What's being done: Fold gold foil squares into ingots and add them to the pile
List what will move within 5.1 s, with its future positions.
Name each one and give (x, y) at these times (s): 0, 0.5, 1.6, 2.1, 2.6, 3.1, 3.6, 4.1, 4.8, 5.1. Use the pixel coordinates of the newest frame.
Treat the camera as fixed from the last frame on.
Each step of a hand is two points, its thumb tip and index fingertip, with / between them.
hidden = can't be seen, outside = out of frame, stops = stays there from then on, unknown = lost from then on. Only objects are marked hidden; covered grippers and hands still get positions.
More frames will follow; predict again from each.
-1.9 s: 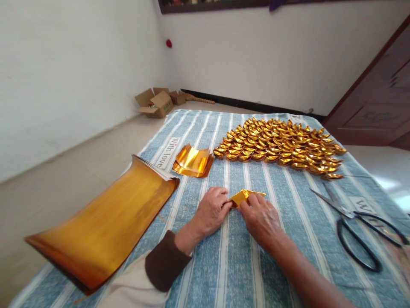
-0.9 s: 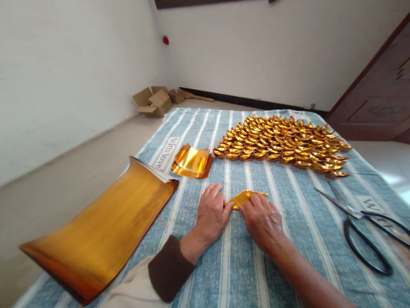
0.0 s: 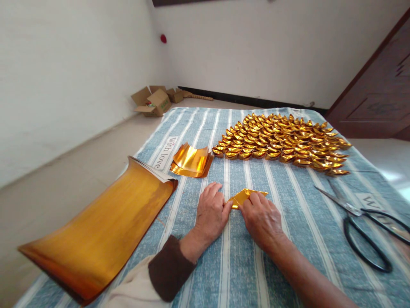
left hand: (229, 202)/(225, 207) (229, 201)/(225, 208) (230, 202)/(224, 207) (218, 204)/(218, 206) (246, 242)/(241, 218) (246, 243)/(241, 213) (246, 244)/(242, 214) stops
right hand: (242, 203)/(246, 208) (243, 205)/(242, 205) (242, 207)/(237, 201) stops

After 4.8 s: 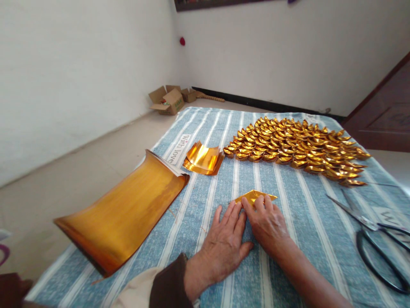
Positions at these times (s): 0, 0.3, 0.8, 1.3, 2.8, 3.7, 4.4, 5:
left hand: (251, 244)/(248, 213) (250, 244)/(248, 213) (251, 246)/(248, 213) (254, 246)/(248, 209) (255, 242)/(250, 210) (254, 241)/(244, 207) (243, 228)/(232, 204) (242, 225)/(243, 205)
right hand: (251, 210)/(244, 199) (251, 210)/(244, 199) (252, 210)/(245, 198) (251, 210)/(245, 199) (254, 204)/(251, 199) stops

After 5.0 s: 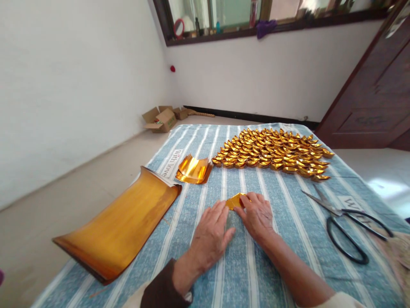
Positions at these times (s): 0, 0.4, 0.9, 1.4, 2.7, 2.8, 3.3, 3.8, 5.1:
folded gold foil piece: (236, 202) (237, 201) (239, 202) (239, 202) (236, 209) stops
left hand: (231, 227)/(231, 208) (238, 236)/(235, 211) (228, 203)/(229, 206) (228, 202)/(231, 198) (231, 210)/(231, 217) stops
right hand: (237, 207)/(240, 204) (239, 206)/(240, 201) (252, 196)/(244, 188) (248, 198)/(247, 198) (245, 209)/(242, 213) (244, 207)/(243, 213) (244, 208)/(244, 212) (246, 208)/(244, 213) (247, 210)/(244, 212)

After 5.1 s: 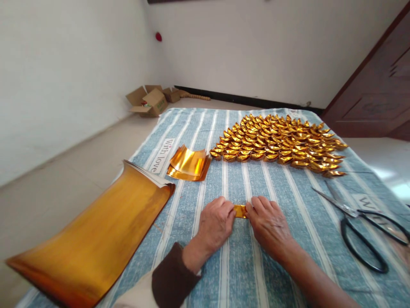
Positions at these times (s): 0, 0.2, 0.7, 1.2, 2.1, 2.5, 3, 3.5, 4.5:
left hand: (233, 210)/(232, 216) (231, 211)/(232, 216) (225, 212)/(230, 214) (240, 225)/(248, 216) (239, 231)/(246, 217) (239, 231)/(245, 217) (240, 232)/(245, 216) (239, 232)/(245, 216) (226, 231)/(232, 217)
right hand: (252, 211)/(248, 212) (252, 211)/(248, 212) (251, 211)/(248, 212) (251, 211)/(248, 213) (249, 214)/(246, 214) (248, 220)/(245, 217) (250, 227)/(242, 218) (254, 230)/(242, 218) (253, 230)/(244, 220)

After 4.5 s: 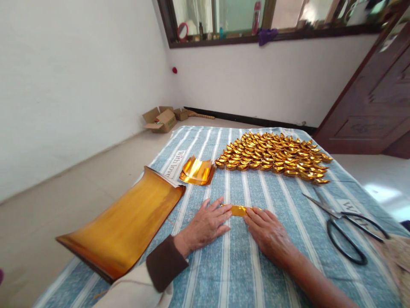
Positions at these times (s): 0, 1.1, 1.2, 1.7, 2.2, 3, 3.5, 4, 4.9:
folded gold foil piece: (239, 210) (245, 209) (246, 209) (246, 209) (247, 210) (247, 210) (243, 210) (251, 205) (242, 218)
left hand: (228, 227)/(233, 215) (247, 246)/(248, 211) (247, 246)/(248, 211) (248, 247)/(249, 212) (247, 247)/(249, 213) (242, 220)/(250, 214) (236, 211)/(237, 208) (240, 206)/(240, 207) (237, 218)/(244, 219)
right hand: (251, 226)/(243, 219) (251, 224)/(243, 214) (253, 225)/(245, 218) (254, 214)/(248, 207) (252, 218)/(250, 208) (251, 213)/(250, 210) (251, 215)/(251, 209) (254, 208)/(253, 198) (249, 226)/(245, 230)

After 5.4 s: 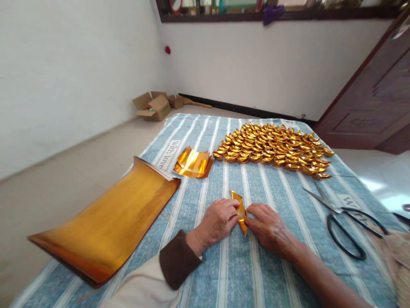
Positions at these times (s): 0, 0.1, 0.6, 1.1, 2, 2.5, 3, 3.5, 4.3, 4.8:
folded gold foil piece: (241, 213) (241, 212) (239, 206) stops
left hand: (241, 218)/(240, 220) (241, 218)/(240, 220) (241, 217)/(240, 220) (240, 217)/(239, 218) (239, 213)/(241, 217) (237, 210)/(240, 214) (235, 211)/(238, 210) (234, 210)/(237, 209) (238, 208)/(240, 208) (237, 211)/(241, 211)
right hand: (248, 223)/(242, 224) (248, 222)/(242, 224) (243, 216)/(243, 222) (242, 216)/(242, 222) (241, 212)/(246, 219) (241, 210)/(244, 217) stops

